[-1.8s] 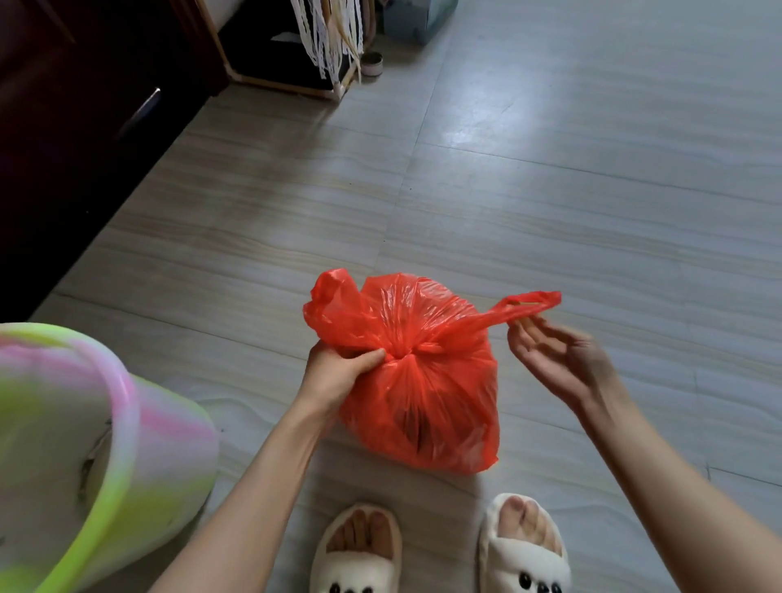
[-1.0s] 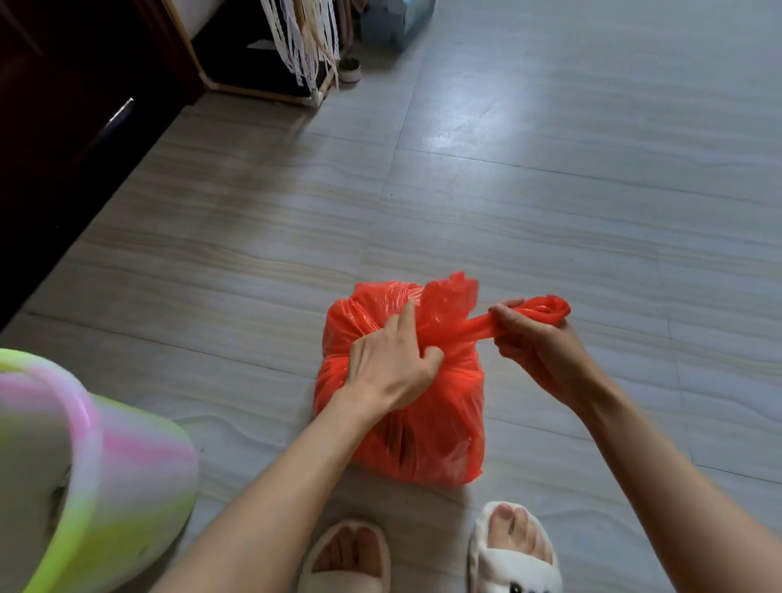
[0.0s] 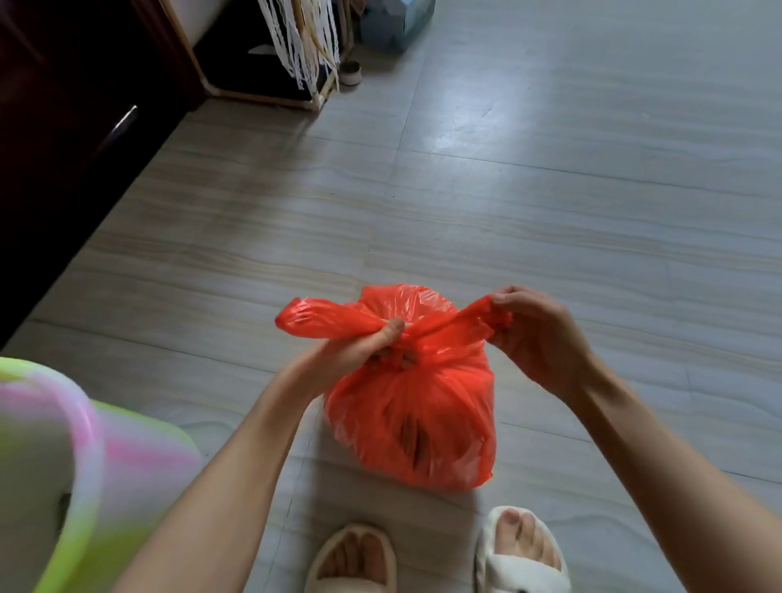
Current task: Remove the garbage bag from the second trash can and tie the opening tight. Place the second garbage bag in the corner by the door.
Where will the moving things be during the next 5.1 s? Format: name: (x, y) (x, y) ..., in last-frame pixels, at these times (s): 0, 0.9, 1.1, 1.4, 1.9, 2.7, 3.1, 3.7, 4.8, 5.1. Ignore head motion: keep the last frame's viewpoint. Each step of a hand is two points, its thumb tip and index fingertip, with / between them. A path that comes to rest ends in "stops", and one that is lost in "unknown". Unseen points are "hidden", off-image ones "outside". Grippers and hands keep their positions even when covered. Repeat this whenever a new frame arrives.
full red plastic garbage bag: (413, 385) (413, 374) (400, 381) (398, 381) (405, 387) (408, 394) (407, 393) (412, 397) (685, 136) hidden
left hand: (401, 321)/(420, 342) (402, 360)/(411, 360) (388, 353)/(394, 353) (374, 336)/(380, 316) (389, 346)/(405, 336) (389, 351)/(376, 354) (388, 350)/(381, 355) (368, 366)/(363, 387) (644, 39)/(572, 85) unknown
right hand: (483, 302)/(494, 311) (436, 348)/(425, 335) (434, 362)/(430, 355) (433, 378)/(429, 371) (440, 389)/(428, 389) (396, 356)/(394, 353) (408, 332)/(406, 323) (441, 372)/(449, 367) (698, 126)/(648, 102) unknown

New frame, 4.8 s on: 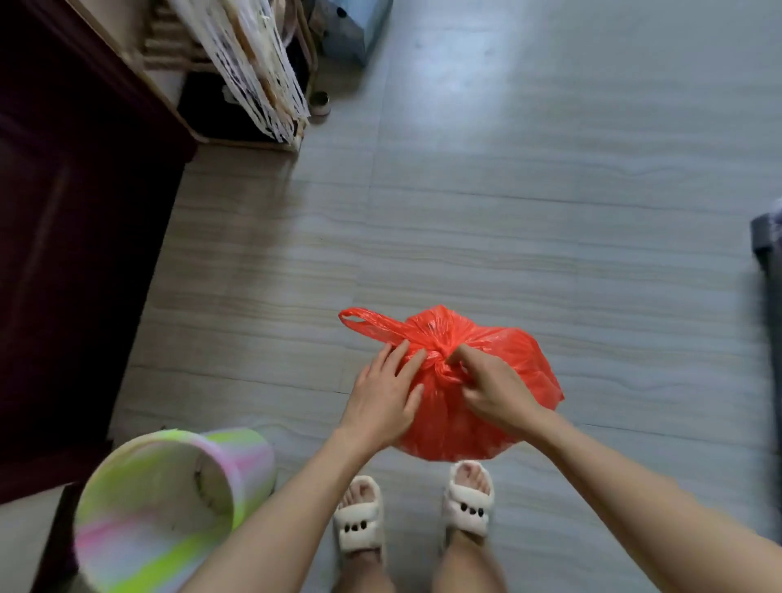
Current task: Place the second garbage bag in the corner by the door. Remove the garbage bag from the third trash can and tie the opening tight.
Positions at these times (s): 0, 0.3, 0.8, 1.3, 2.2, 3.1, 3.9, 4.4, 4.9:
full red plastic garbage bag: (455, 385) (585, 279) outside outside outside outside outside outside outside
left hand: (424, 381)/(423, 342) (705, 116)/(640, 108) outside outside outside outside outside outside outside
right hand: (460, 379)/(447, 363) (774, 168)/(722, 137) outside outside outside outside outside outside outside

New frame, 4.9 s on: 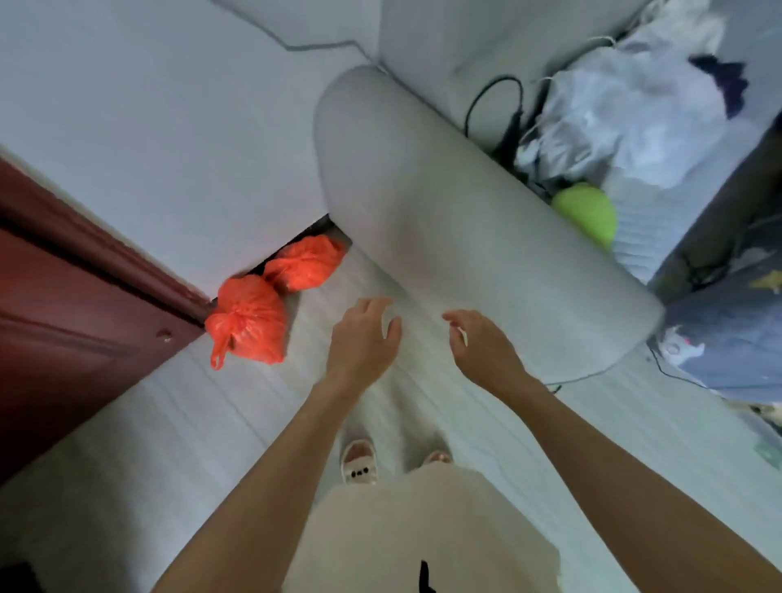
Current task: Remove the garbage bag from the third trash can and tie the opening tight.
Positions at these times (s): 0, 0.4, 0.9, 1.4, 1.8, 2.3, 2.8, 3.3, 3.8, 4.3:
left hand: (396, 315)/(390, 296) outside outside outside outside outside outside outside outside outside
right hand: (452, 326)/(440, 314) outside outside outside outside outside outside outside outside outside

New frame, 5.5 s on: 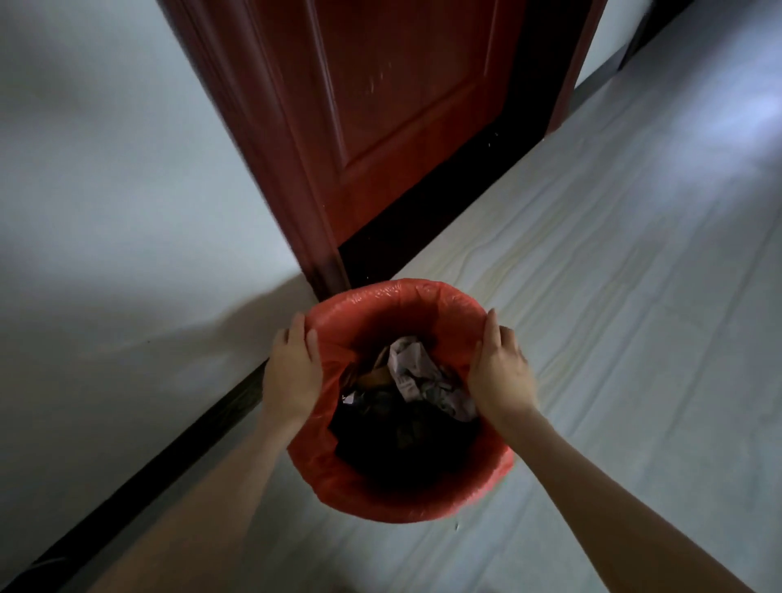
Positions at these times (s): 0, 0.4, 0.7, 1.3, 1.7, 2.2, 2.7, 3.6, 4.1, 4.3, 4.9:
partly filled red plastic garbage bag: (401, 401) (363, 436) (360, 468) (348, 494) (341, 506) (357, 535) (341, 506) (327, 573) (333, 534) stops
left hand: (310, 328)/(299, 311) (258, 355)/(253, 363) (236, 374)/(246, 355) (222, 396)/(229, 381) (273, 429)/(293, 389) outside/(294, 554) (254, 502)/(265, 505) (307, 560)/(304, 510) (278, 550)/(291, 515) (287, 503)/(282, 488) (311, 502)/(302, 464)
right hand: (483, 346)/(493, 305) (448, 356)/(438, 339) (400, 377)/(415, 337) (421, 374)/(420, 348) (399, 403)/(403, 372) outside/(445, 502) (460, 482)/(451, 489) (363, 504)/(370, 485) outside/(390, 557) (409, 530)/(378, 507) (352, 478)/(338, 471)

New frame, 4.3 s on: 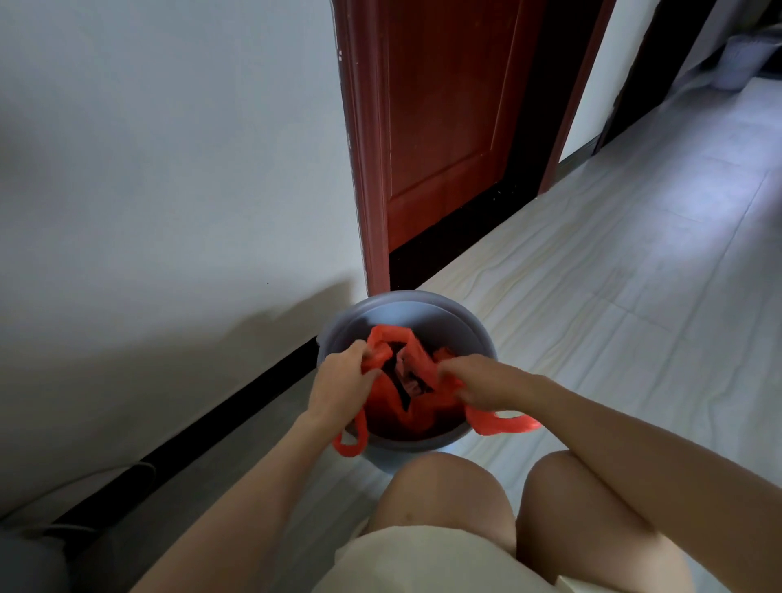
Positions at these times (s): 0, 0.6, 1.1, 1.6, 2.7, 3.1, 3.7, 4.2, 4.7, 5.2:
partly filled red plastic garbage bag: (409, 385) (409, 383) (421, 327) (621, 277) (767, 492) outside (779, 499) (719, 467) (699, 454) (699, 464)
left hand: (377, 366)/(373, 358) (402, 345)/(389, 338) (368, 346)/(350, 312) (551, 216)/(531, 190) (737, 316)/(750, 306) outside outside/(768, 338) (714, 461)/(654, 356) (676, 376)/(685, 385) (678, 427)/(670, 395)
right hand: (456, 386)/(433, 380) (415, 361)/(403, 361) (472, 259)/(476, 268) (679, 181)/(719, 189) outside outside outside (778, 469)/outside (770, 412)/(778, 399) outside

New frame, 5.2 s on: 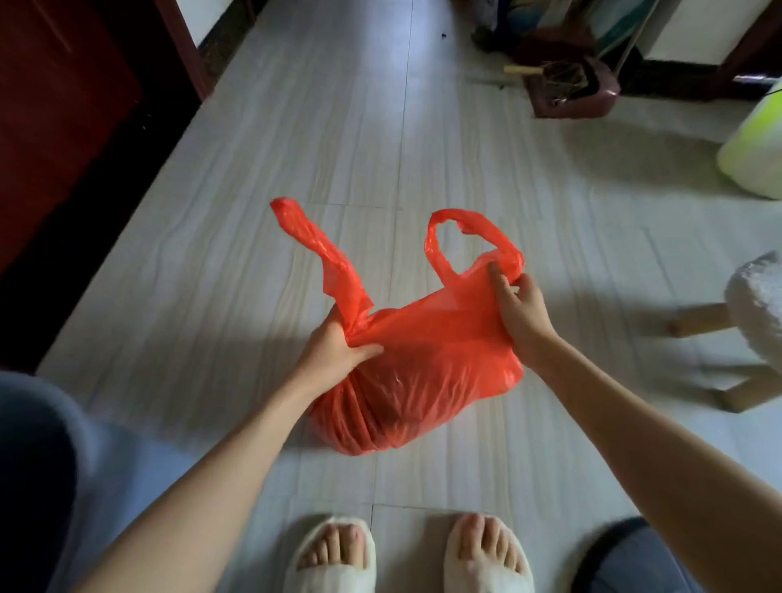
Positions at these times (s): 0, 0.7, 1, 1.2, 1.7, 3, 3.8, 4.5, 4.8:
partly filled red plastic garbage bag: (418, 369) (409, 370) (417, 383) (412, 399) (413, 407) (419, 431) (417, 439) (415, 431) (415, 420)
left hand: (385, 343)/(370, 308) (372, 320)/(377, 316) (386, 329)/(392, 326) (386, 340)/(392, 336) (378, 343)/(390, 343) (377, 330)/(404, 346) (366, 342)/(406, 350) (359, 337)/(401, 350) (364, 334)/(393, 349)
right hand: (489, 261)/(490, 276) (483, 290)/(470, 301) (483, 271)/(477, 290) (440, 329)/(443, 316) (445, 339)/(436, 337) (409, 367)/(404, 321) (430, 361)/(423, 360) (476, 354)/(479, 342) (467, 429)/(443, 432)

